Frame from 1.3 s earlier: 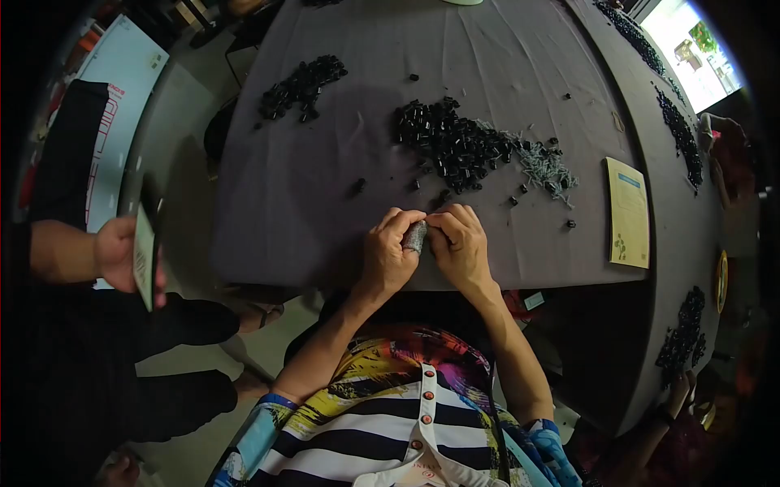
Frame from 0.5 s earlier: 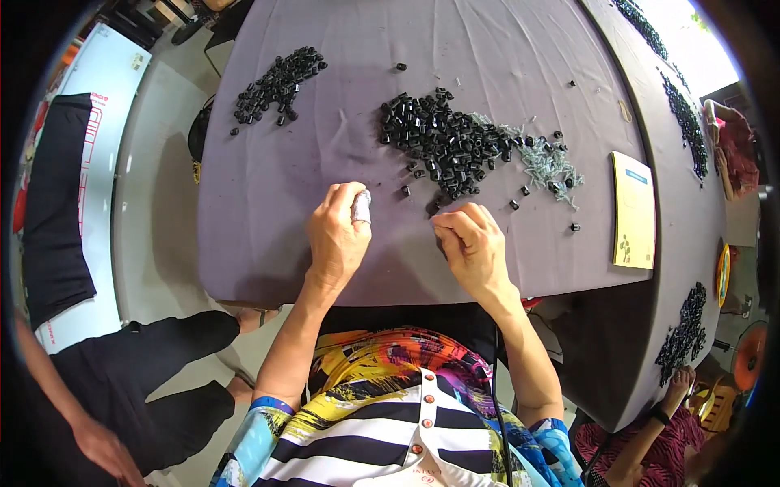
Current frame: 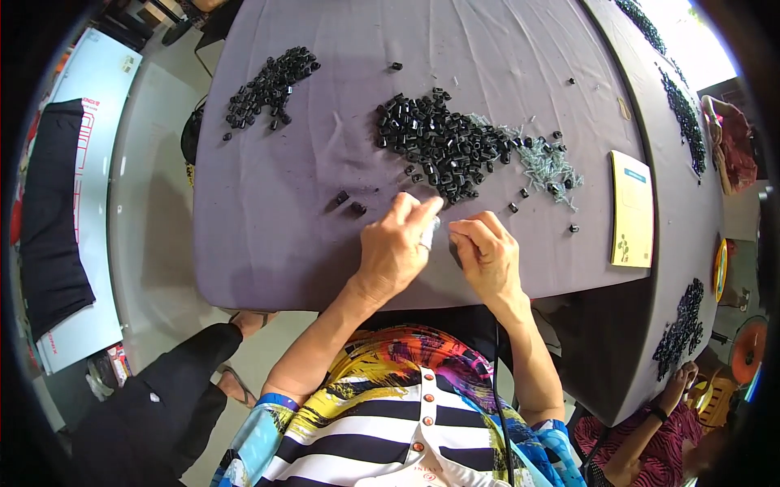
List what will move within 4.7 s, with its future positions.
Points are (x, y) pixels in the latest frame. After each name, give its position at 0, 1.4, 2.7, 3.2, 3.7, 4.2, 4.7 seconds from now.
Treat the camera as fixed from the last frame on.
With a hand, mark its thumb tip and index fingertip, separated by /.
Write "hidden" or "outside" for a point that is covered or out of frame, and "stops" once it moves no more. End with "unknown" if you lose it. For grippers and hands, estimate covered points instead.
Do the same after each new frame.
left hand: (426, 225)/(437, 203) (392, 181)/(399, 169) (402, 193)/(413, 177) (340, 190)/(348, 176) (385, 157)/(397, 146) (399, 188)/(414, 176) (403, 189)/(408, 182)
right hand: (460, 236)/(455, 228) (470, 187)/(459, 176) (538, 199)/(533, 190) (531, 180)/(530, 176) (526, 203)/(524, 195) (514, 219)/(513, 212) (514, 217)/(512, 211)

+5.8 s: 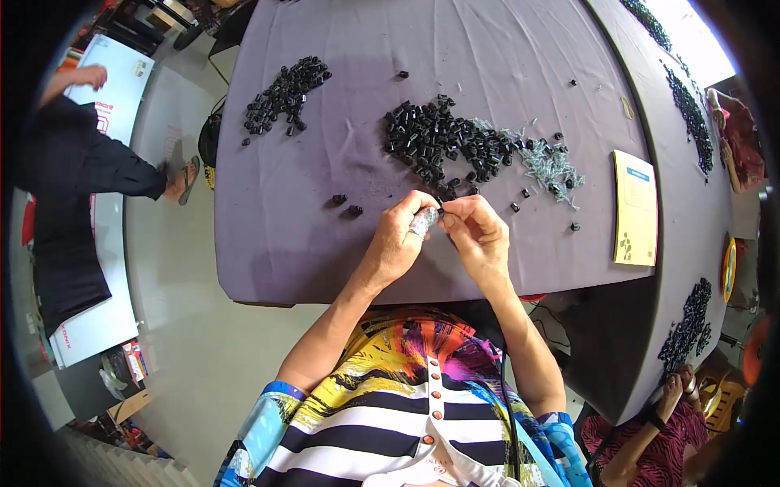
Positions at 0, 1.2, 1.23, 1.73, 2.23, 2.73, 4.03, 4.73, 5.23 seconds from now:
small black plastic cap piece: (439, 213) (431, 207) (426, 203) (408, 192) (415, 195) (424, 201) (427, 207) (433, 214) hidden
left hand: (423, 213)/(435, 208) (416, 210)/(426, 205) (413, 208)/(422, 203) (397, 203)/(403, 192) (405, 201)/(411, 195) (414, 201)/(420, 199) (419, 210)/(425, 209) (424, 217)/(431, 213) (425, 231)/(438, 222)
right hand: (448, 216)/(444, 209) (439, 208)/(435, 195) (437, 205)/(433, 193) (418, 167)/(411, 156) (441, 185)/(437, 184) (436, 199)/(426, 196) (438, 207)/(430, 205) (440, 218)/(436, 202) (446, 234)/(435, 209)

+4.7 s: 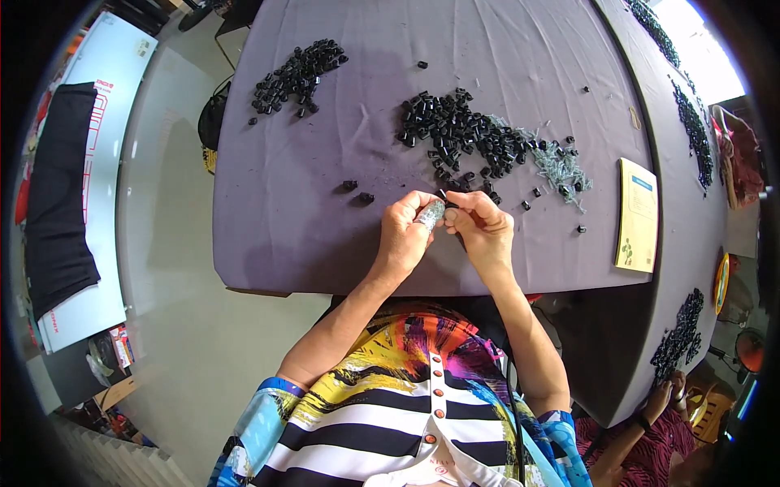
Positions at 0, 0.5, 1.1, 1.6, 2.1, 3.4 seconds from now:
small black plastic cap piece: (444, 207) hidden hidden (440, 225) hidden (326, 185)
left hand: (433, 209)/(441, 206) (435, 224)/(448, 215) (432, 227)/(438, 229) (420, 224)/(425, 213) (347, 172)/(342, 174) (530, 195)/(532, 193)
right hand: (450, 212)/(446, 195) (456, 228)/(447, 201) (449, 235)/(445, 223) (446, 234)/(450, 227) (548, 197)/(546, 191) (550, 208)/(549, 203)

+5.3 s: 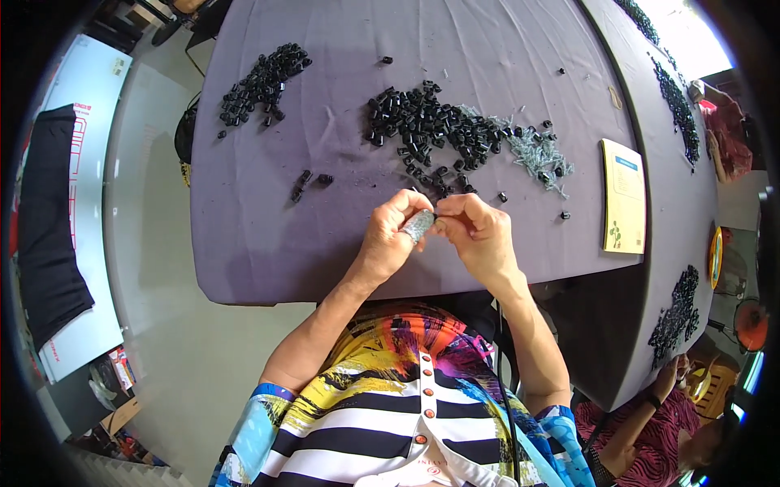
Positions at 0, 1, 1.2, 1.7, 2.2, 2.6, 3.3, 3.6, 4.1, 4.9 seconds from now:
small black plastic cap piece: (435, 217) (426, 201) (427, 200) (426, 199) (426, 204) hidden hidden hidden hidden (341, 192)
left hand: (423, 216)/(431, 211) (418, 204)/(419, 195) (420, 206)/(421, 196) (416, 203)/(417, 194) (418, 210)/(423, 199) (415, 222)/(416, 214) (403, 227)/(414, 223) (405, 224)/(409, 218) (342, 186)/(340, 178) (416, 206)/(424, 191)
right hand: (445, 218)/(443, 210) (436, 200)/(437, 184) (433, 203)/(434, 187) (434, 205)/(436, 190) (432, 214)/(429, 200) (429, 227)/(420, 207) (423, 227)/(424, 223) (428, 227)/(424, 221) (520, 170)/(520, 164) (517, 169)/(517, 165)

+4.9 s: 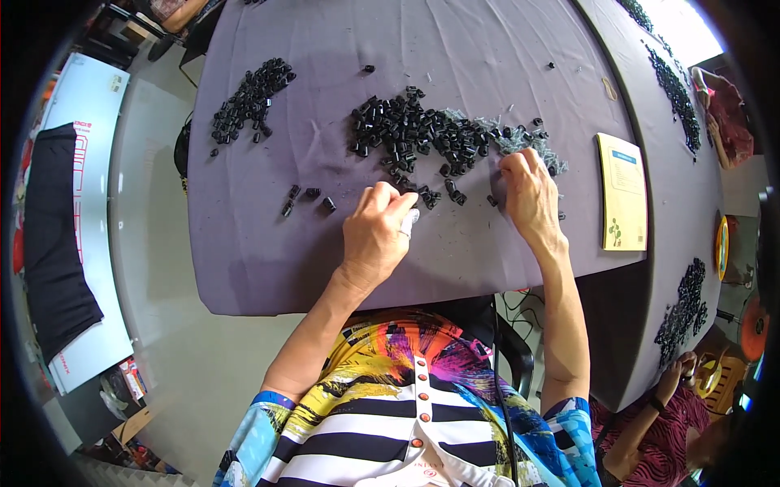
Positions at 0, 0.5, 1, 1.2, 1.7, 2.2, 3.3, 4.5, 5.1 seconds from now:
small black plastic cap piece: hidden hidden (422, 227) (412, 231) (382, 212) (403, 215) (410, 218) (415, 220) (416, 225)
left hand: (405, 215)/(412, 199) (411, 225)/(421, 216) (411, 232)/(421, 223) (401, 235)/(413, 225) (373, 219)/(376, 206) (392, 218)/(395, 209) (400, 223)/(407, 213) (402, 225)/(411, 216) (405, 227)/(415, 218)
right hand: (508, 170)/(507, 166) (441, 225)/(435, 222) (429, 229)/(428, 222) (421, 231)/(419, 220) (405, 212)/(396, 193) (421, 214)/(414, 201) (426, 217)/(422, 204) (426, 222)/(418, 211) (420, 224)/(416, 217)

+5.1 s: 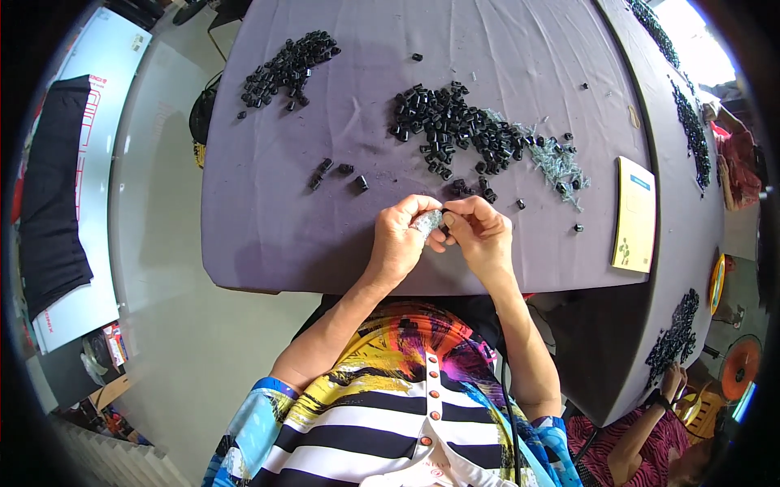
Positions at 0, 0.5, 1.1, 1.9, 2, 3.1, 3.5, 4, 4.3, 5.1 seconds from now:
small black plastic cap piece: (444, 217) hidden hidden hidden hidden (330, 146) stops
left hand: (432, 217)/(444, 210) (423, 216)/(434, 204) (425, 216)/(426, 212) (403, 200)/(406, 196) (392, 192)/(395, 188) (420, 178)/(419, 170) (422, 196)/(428, 190) (429, 210)/(437, 207) stops
right hand: (447, 217)/(445, 209) (443, 219)/(439, 204) (441, 222)/(439, 211) (503, 204)/(504, 197) (516, 200)/(517, 193) (538, 200)/(537, 193) (451, 217)/(450, 212) (449, 218)/(447, 214) (450, 225)/(447, 216) (445, 221)/(453, 206)

